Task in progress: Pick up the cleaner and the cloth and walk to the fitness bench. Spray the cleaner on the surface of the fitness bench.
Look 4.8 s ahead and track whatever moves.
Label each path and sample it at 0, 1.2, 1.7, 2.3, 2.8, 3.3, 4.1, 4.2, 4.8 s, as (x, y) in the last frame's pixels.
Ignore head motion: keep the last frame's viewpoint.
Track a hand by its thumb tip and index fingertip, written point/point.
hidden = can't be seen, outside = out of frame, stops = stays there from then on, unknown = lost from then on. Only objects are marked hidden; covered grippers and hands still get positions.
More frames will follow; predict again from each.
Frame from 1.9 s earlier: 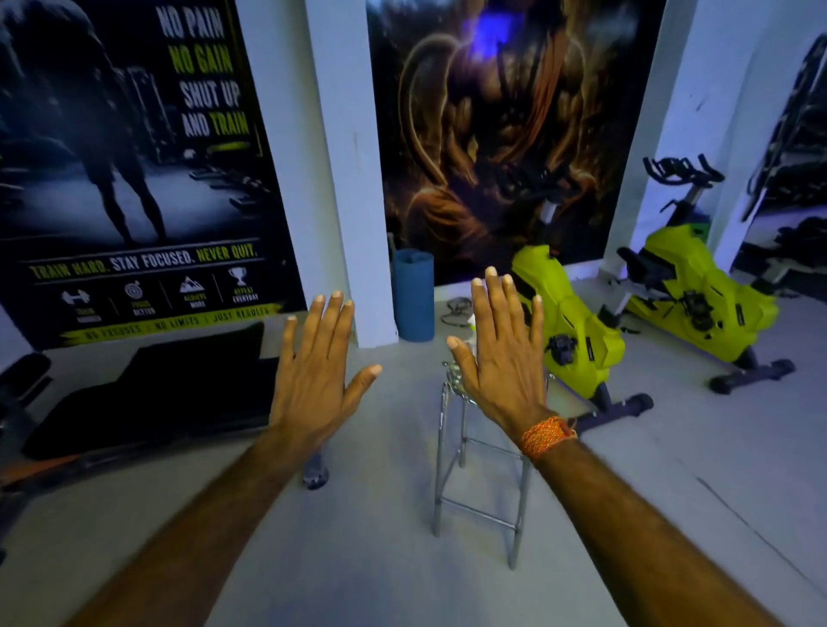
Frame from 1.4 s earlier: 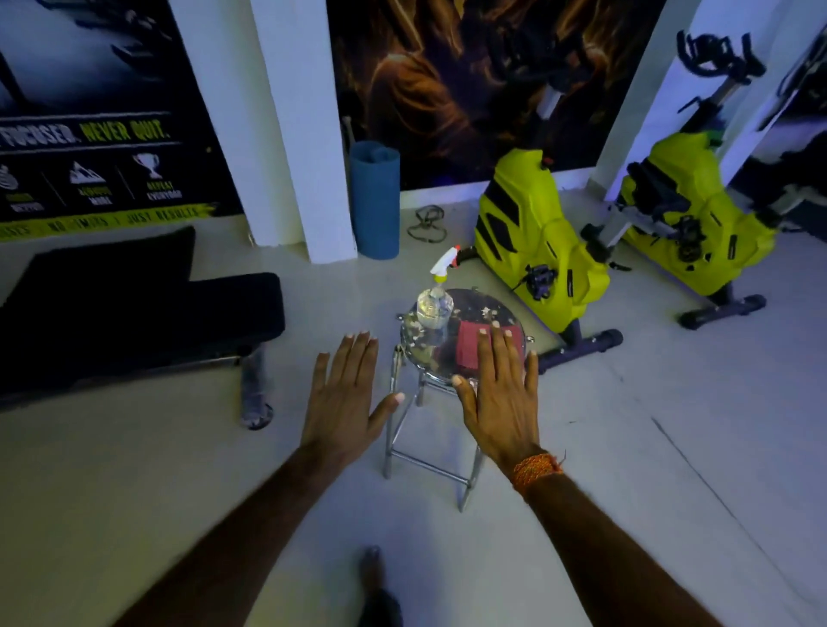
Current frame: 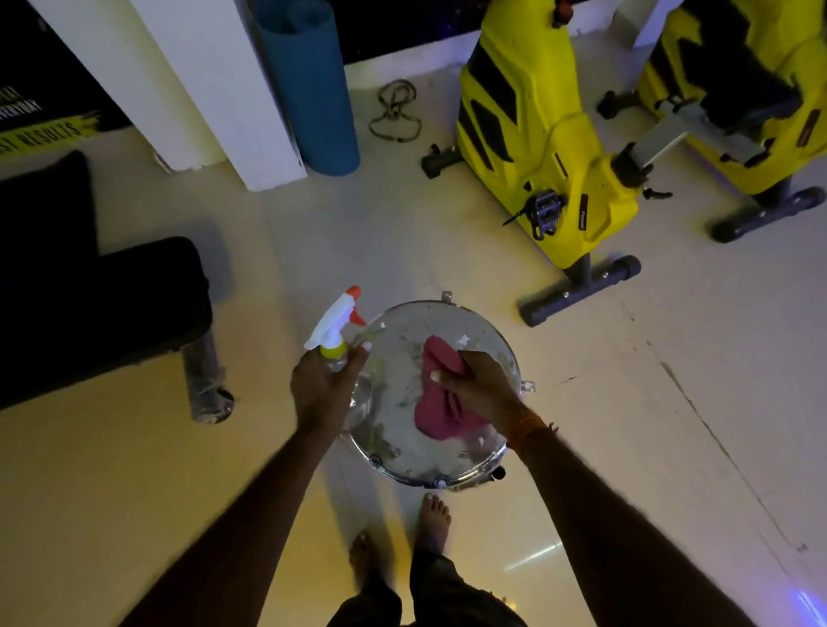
clear spray bottle with white and orange nozzle: (341, 362) outside outside outside outside outside outside outside outside
pink cloth: (447, 390) outside outside outside (21, 321) outside (4, 306) stops
left hand: (367, 342)/(351, 364) outside outside outside outside outside outside outside outside
right hand: (433, 376)/(441, 376) outside outside outside outside/(6, 291) outside outside stops

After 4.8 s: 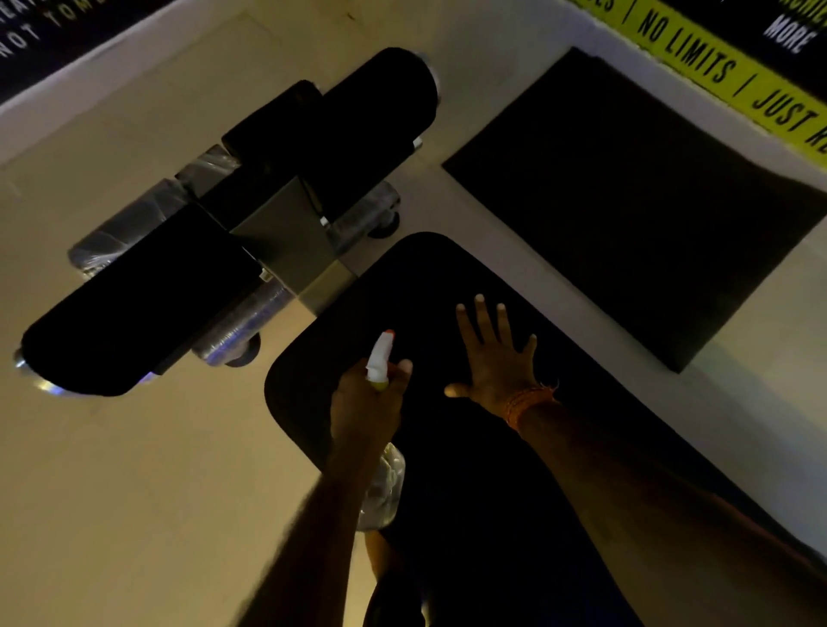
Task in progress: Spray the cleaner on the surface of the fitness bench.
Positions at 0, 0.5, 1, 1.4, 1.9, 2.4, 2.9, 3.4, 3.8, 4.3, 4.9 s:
clear spray bottle with white and orange nozzle: (380, 440) (341, 494) (318, 566) (394, 550) (476, 529) (413, 621) outside (491, 609) (531, 546) (639, 517) (783, 577)
pink cloth: (735, 551) (735, 551) (735, 551) (735, 551) (735, 551) (735, 551) (735, 551) (735, 551) (735, 551) (710, 562) outside
left hand: (399, 363)/(380, 328) (337, 413)/(318, 379) (328, 492)/(312, 452) (447, 500)/(434, 448) (574, 510)/(559, 464) (490, 595)/(477, 544) outside (599, 622)/(584, 567) (658, 552)/(620, 522) (759, 556)/(744, 515) outside
right hand: (444, 391)/(463, 306) (425, 441)/(426, 342) (439, 474)/(451, 385) (528, 529)/(571, 439) (581, 557)/(634, 472) (552, 614)/(610, 525) outside/(592, 553) (612, 616)/(675, 533) (643, 591)/(709, 513) (733, 578)/outside outside

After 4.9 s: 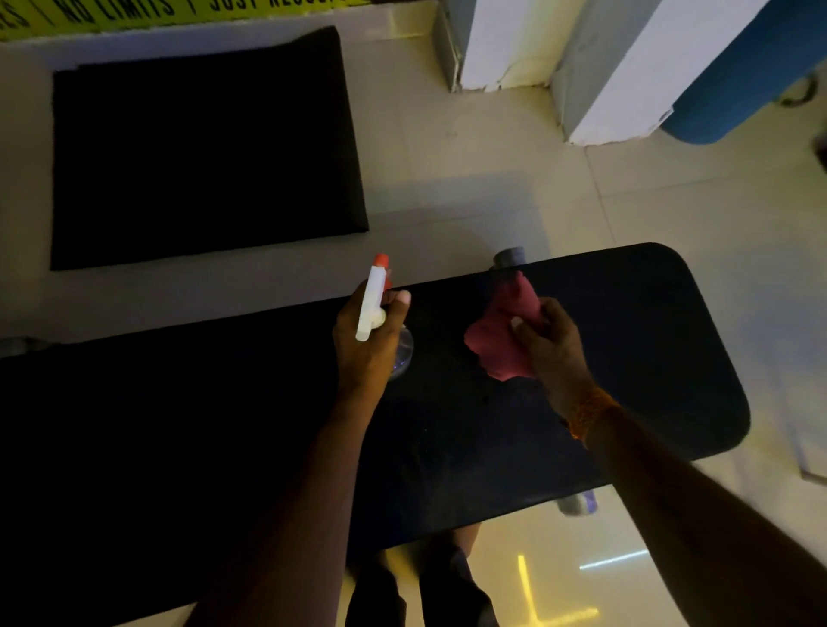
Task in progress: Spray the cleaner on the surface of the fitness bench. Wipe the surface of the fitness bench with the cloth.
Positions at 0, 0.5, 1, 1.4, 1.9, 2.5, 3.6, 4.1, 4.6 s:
clear spray bottle with white and orange nozzle: (385, 326) (396, 335) stops
pink cloth: (505, 331) (514, 355) (391, 469) (196, 469) (123, 433) (81, 397) (33, 386) (5, 392) (120, 378)
left hand: (404, 297)/(385, 278) (432, 327)/(401, 300) (347, 429)/(363, 413) (125, 471)/(150, 460) (43, 458)/(56, 451) (58, 516)/outside (76, 508)/outside (73, 509)/outside (108, 502)/outside
right hand: (513, 323)/(518, 315) (522, 334)/(520, 330) (387, 452)/(377, 438) (231, 470)/(236, 454) (90, 384)/(106, 375) (9, 437)/(41, 368) outside outside (106, 403)/(78, 375)

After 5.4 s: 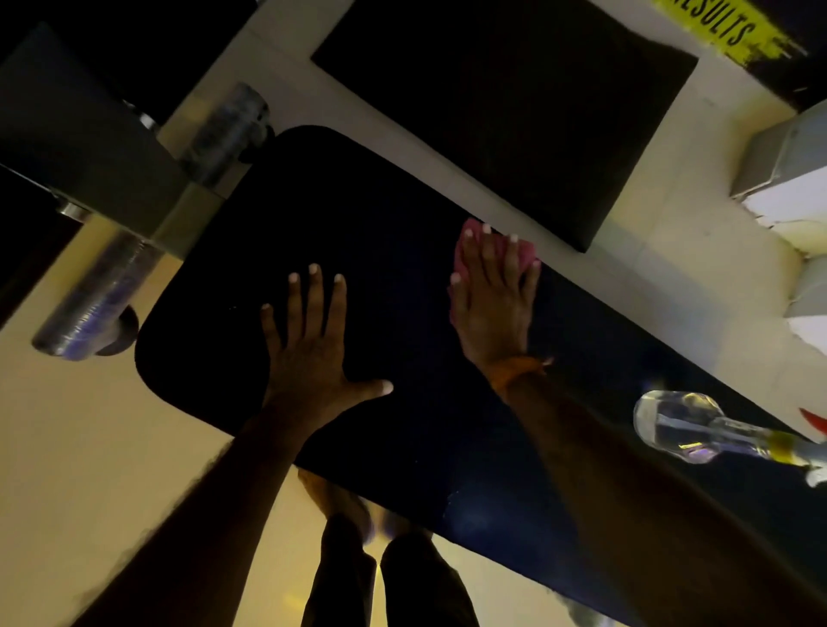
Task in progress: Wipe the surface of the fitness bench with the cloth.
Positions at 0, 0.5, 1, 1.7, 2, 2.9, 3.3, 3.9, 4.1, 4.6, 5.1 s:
pink cloth: (492, 269) (395, 280) (290, 251) (246, 228) (374, 269) (539, 316) (535, 347) (511, 412) (578, 367) (582, 312) (550, 408)
left hand: (397, 388)/(337, 276) (376, 403)/(292, 311) (344, 398)/(218, 331) (338, 400)/(208, 337) (338, 414)/(216, 341) (454, 448)/(389, 349) (460, 449)/(393, 346) (444, 460)/(392, 351) (446, 455)/(394, 349) (493, 450)/(459, 353) (488, 458)/(465, 357)
right hand: (467, 272)/(482, 230) (382, 308)/(361, 266) (277, 283)/(247, 243) (235, 253)/(201, 214) (364, 300)/(342, 257) (512, 327)/(530, 284) (508, 369)/(516, 325) (493, 449)/(495, 402) (555, 378)/(582, 342) (566, 326)/(584, 289) (541, 438)/(543, 392)

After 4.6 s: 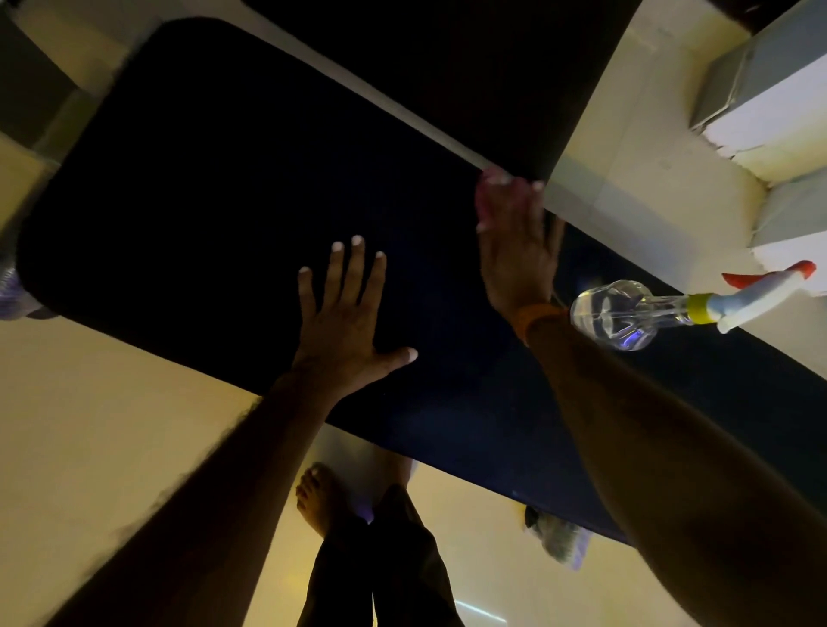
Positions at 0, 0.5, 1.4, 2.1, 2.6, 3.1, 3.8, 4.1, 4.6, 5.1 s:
pink cloth: (508, 207) (476, 304) (338, 237) (254, 278) (208, 267) (117, 262) (94, 252) (87, 249) (163, 294) (222, 310)
left hand: (419, 351)/(375, 251) (414, 358)/(382, 254) (311, 366)/(244, 268) (206, 237)/(234, 223) (104, 254)/(118, 266) (170, 218)/(102, 189) (116, 215)/(64, 175) (85, 208)/(30, 179) (191, 272)/(156, 232) (255, 297)/(243, 252)
right hand: (492, 222)/(509, 183) (468, 335)/(469, 289) (332, 267)/(323, 218) (259, 239)/(242, 200) (184, 208)/(189, 204) (179, 168)/(159, 117) (183, 178)/(167, 122) (183, 178)/(168, 121) (254, 227)/(233, 174) (317, 261)/(299, 211)

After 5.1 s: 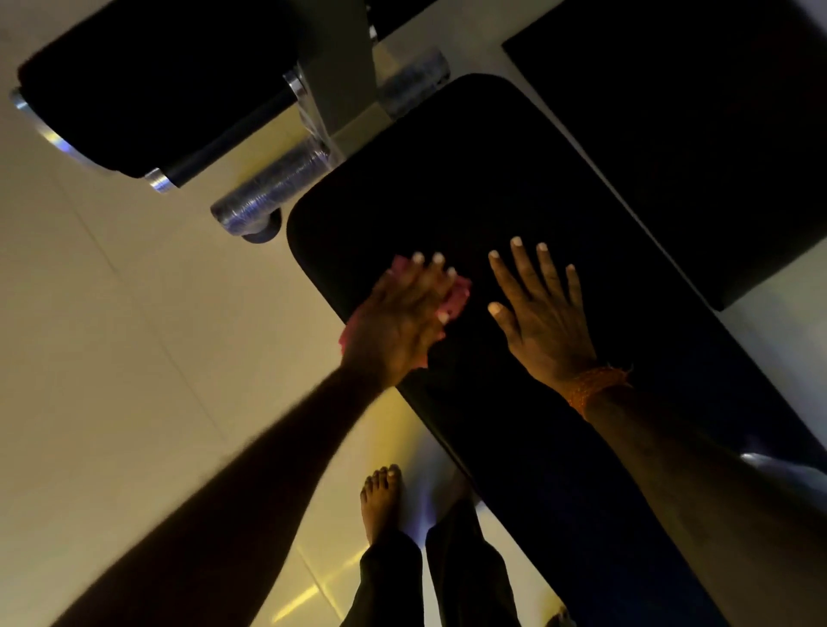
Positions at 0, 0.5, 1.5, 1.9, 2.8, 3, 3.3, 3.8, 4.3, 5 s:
pink cloth: (407, 312) (429, 308) (472, 374) (488, 394) (567, 479) (570, 437) (595, 408) (621, 420) (698, 373) (686, 420)
left hand: (437, 314)/(443, 272) (466, 314)/(472, 271) (484, 385)/(497, 342) (495, 405)/(507, 367) (581, 497)/(595, 448) (596, 432)/(605, 383) (618, 403)/(636, 362) (620, 452)/(670, 407) (729, 383)/(759, 349) (710, 446)/(730, 409)
right hand: (496, 304)/(500, 256) (520, 320)/(529, 275) (593, 409)/(613, 368) (609, 448)/(625, 404) (639, 492)/(664, 453) (638, 489)/(664, 450) (653, 495)/(685, 464) (644, 492)/(688, 466) (646, 494)/(695, 474) (651, 535)/(699, 521)

